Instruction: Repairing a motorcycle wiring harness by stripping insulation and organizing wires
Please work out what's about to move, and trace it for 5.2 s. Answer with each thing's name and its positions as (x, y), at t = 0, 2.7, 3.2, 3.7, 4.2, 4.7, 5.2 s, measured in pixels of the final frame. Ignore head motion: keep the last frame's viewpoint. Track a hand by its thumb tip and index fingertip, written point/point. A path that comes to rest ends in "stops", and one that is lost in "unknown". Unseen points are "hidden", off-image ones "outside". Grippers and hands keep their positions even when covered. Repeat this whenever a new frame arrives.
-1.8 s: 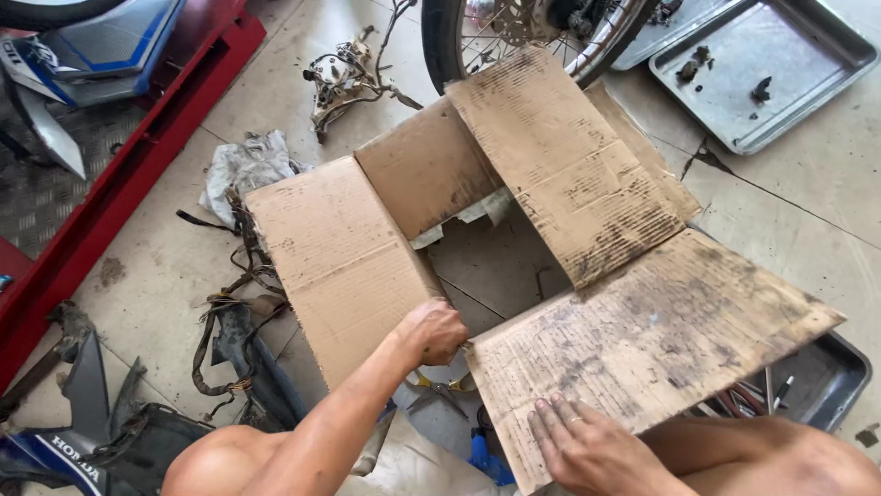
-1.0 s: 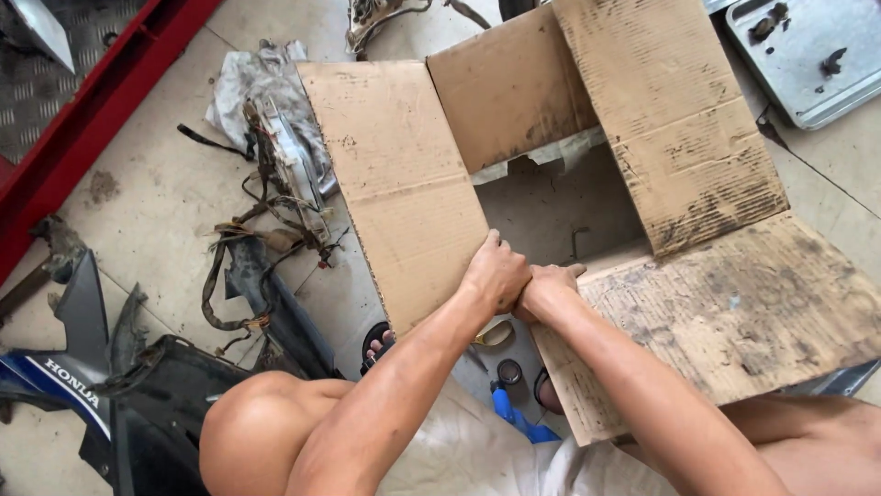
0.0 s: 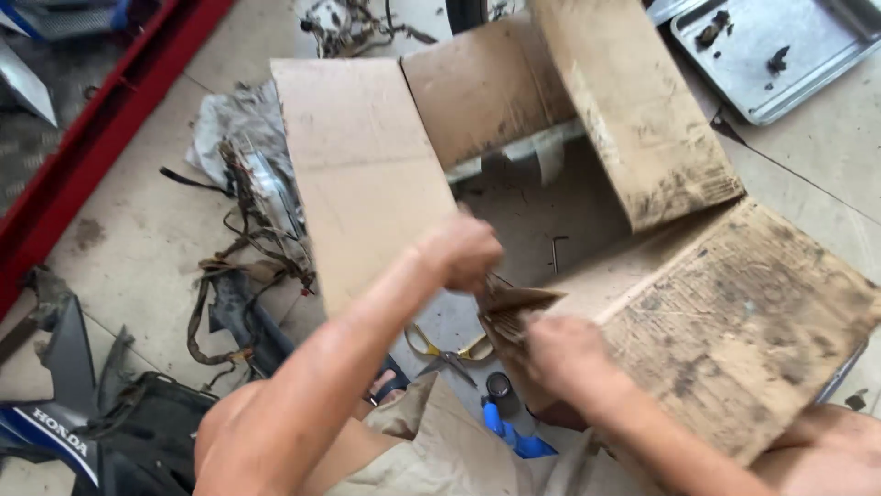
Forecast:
cardboard box: (551, 220) outside outside outside hidden hidden hidden
yellow-handled scissors: (449, 357) (449, 357) (449, 357) (449, 357) (449, 357) (426, 338) (386, 287)
left hand: (465, 267)/(468, 263) outside unknown
right hand: (513, 345)/(527, 324) outside unknown

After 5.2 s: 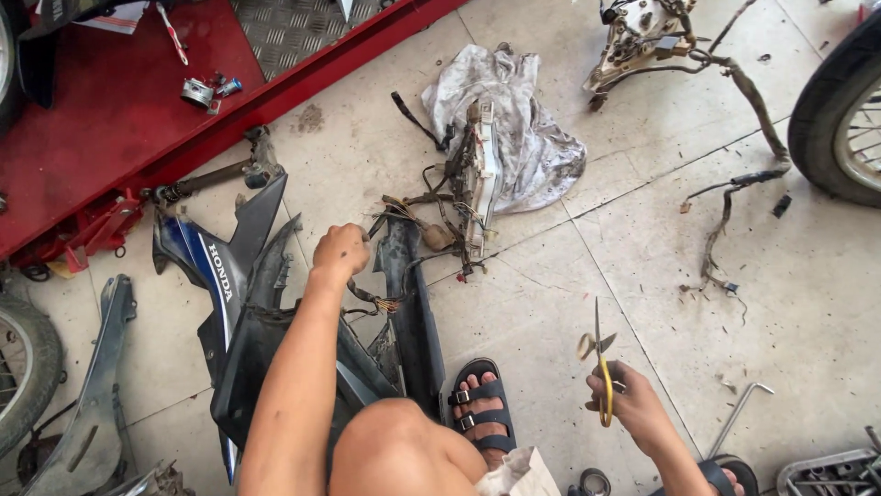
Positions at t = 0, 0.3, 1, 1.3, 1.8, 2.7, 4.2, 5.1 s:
yellow-handled scissors: (602, 366) (571, 339) (549, 346) (581, 354) (787, 399) hidden hidden hidden
short wire bundle with beige rubber boot: (428, 231) (416, 226) (401, 206) (461, 161) (697, 233) outside (868, 450) (841, 445)
left hand: (361, 249)/(364, 246) (398, 223)/(396, 243) (412, 202)/(403, 208) (468, 139)/(465, 134) (734, 216)/(750, 202) outside outside (858, 417)/(863, 371)
right hand: (588, 377)/(590, 385) (573, 361)/(582, 365) (554, 388)/(567, 378) (582, 389)/(596, 360) (680, 336)/(701, 322) outside outside outside

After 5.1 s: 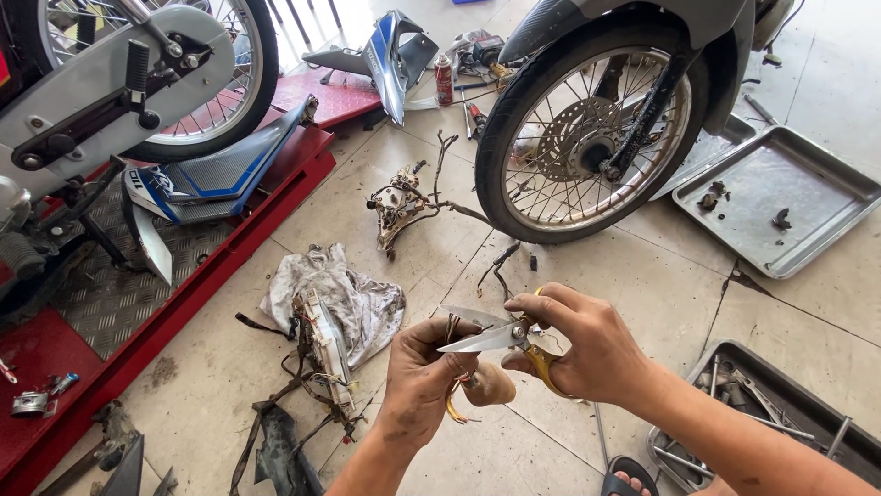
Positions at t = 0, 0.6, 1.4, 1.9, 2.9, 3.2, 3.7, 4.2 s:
yellow-handled scissors: (515, 335) (513, 343) (515, 336) (517, 341) (504, 378) (482, 374) (465, 350) (497, 271)
short wire bundle with beige rubber boot: (472, 375) (472, 376) (472, 374) (476, 379) (462, 392) (447, 381) (437, 359) (437, 345)
left hand: (475, 356)/(475, 333) (477, 352)/(482, 346) (477, 353)/(482, 339) (477, 354)/(485, 340) (459, 361)/(467, 366) (436, 348)/(430, 362) (424, 325)/(425, 339) (423, 314)/(434, 319)
right hand: (505, 360)/(508, 307) (510, 361)/(504, 325) (532, 332)/(508, 299) (537, 337)/(508, 305) (499, 421)/(478, 375) (476, 414)/(466, 352) (462, 400)/(458, 334) (468, 308)/(465, 271)

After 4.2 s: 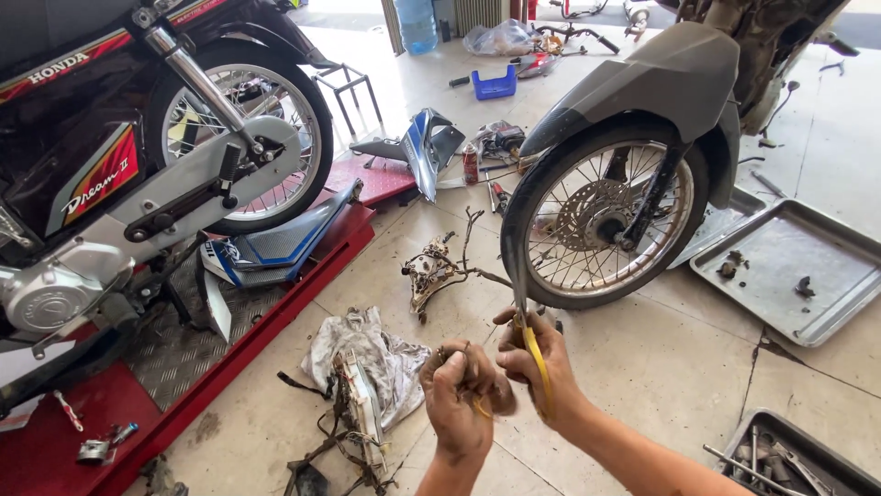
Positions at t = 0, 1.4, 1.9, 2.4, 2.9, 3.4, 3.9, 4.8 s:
yellow-handled scissors: (526, 324) (534, 384) (533, 388) (520, 394) (527, 365) (518, 381) (521, 379) (532, 343)
short wire bundle with beige rubber boot: (475, 386) (414, 363) (422, 367) (451, 377) (467, 383) (471, 390) (468, 391) (470, 382)
left hand: (462, 358)/(472, 363) (488, 383)/(488, 376) (502, 393)/(494, 380) (525, 394)/(485, 389) (519, 388)/(469, 398) (517, 393)/(502, 385) (514, 391)/(497, 390) (464, 351)/(455, 346)
right hand: (500, 357)/(497, 323) (531, 391)/(510, 361) (531, 393)/(513, 361) (511, 421)/(492, 394) (514, 392)/(499, 354) (506, 407)/(496, 382) (511, 405)/(497, 381) (516, 368)/(516, 316)

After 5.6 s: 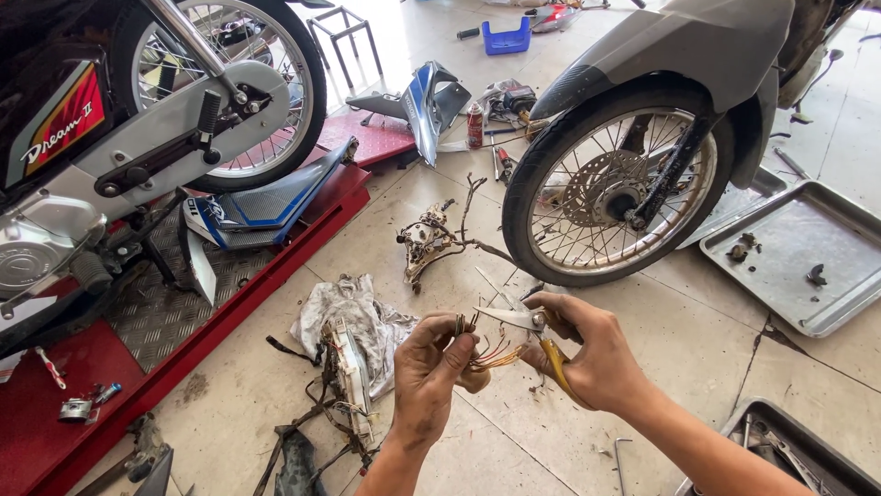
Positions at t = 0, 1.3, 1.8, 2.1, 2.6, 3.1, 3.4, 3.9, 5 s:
yellow-handled scissors: (537, 327) (516, 353) (522, 351) stops
short wire bundle with beige rubber boot: (472, 355) (470, 356) (477, 361) (482, 365) (478, 367) (481, 368) (486, 375) (485, 371) (464, 362)
left hand: (469, 342)/(472, 327) (477, 347)/(460, 326) (486, 353)/(477, 329) (490, 355)/(490, 338) (491, 355)/(491, 340) (491, 354)/(492, 342) (495, 353)/(499, 346) (499, 359)/(498, 344) (492, 352)/(492, 343)
right hand: (516, 353)/(524, 307) (500, 376)/(510, 338) (511, 369)/(514, 332) (537, 359)/(518, 320) (543, 363)/(514, 315) (546, 355)/(519, 313) (549, 342)/(522, 310) (554, 348)/(525, 309) (544, 358)/(518, 316)

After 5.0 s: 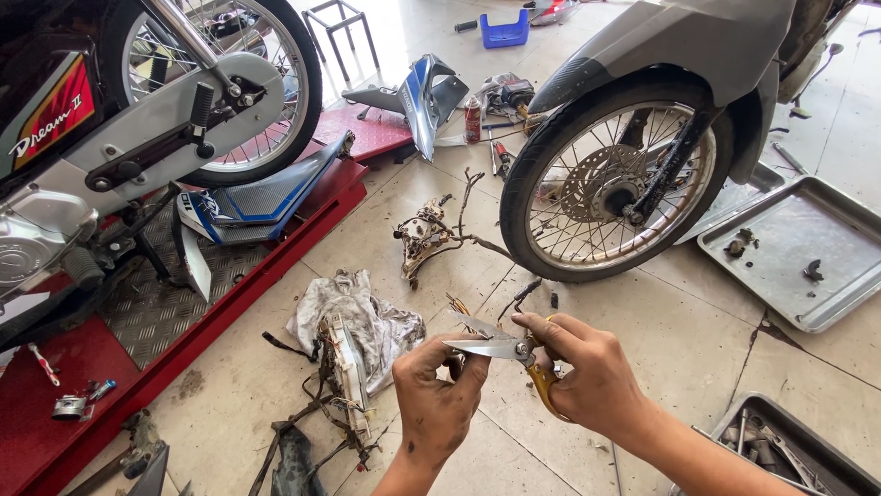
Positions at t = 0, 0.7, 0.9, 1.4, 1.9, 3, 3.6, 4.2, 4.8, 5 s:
yellow-handled scissors: (523, 351) (526, 354) (526, 352) (524, 354) (525, 356) (526, 364) (519, 373) (522, 358) (545, 348) (536, 368)
short wire bundle with beige rubber boot: (461, 361) (477, 369) (479, 374) (481, 383) (481, 384) (479, 367) (474, 366) (476, 393) (488, 422) (491, 436)
left hand: (490, 351)/(490, 342) (491, 354)/(493, 343) (495, 356)/(496, 353) (493, 355)/(502, 359) (493, 353)/(500, 366) (520, 373)/(497, 364) (514, 367)/(501, 360) (498, 345)/(479, 379) (507, 389)/(487, 380) (497, 400)/(508, 364)
right hand: (543, 356)/(516, 314) (548, 352)/(519, 317) (549, 353)/(521, 312) (547, 346)/(521, 315) (534, 378)/(510, 336) (517, 393)/(502, 368) (522, 412)/(493, 374) (514, 396)/(494, 360) (532, 364)/(519, 322) (536, 377)/(506, 336)

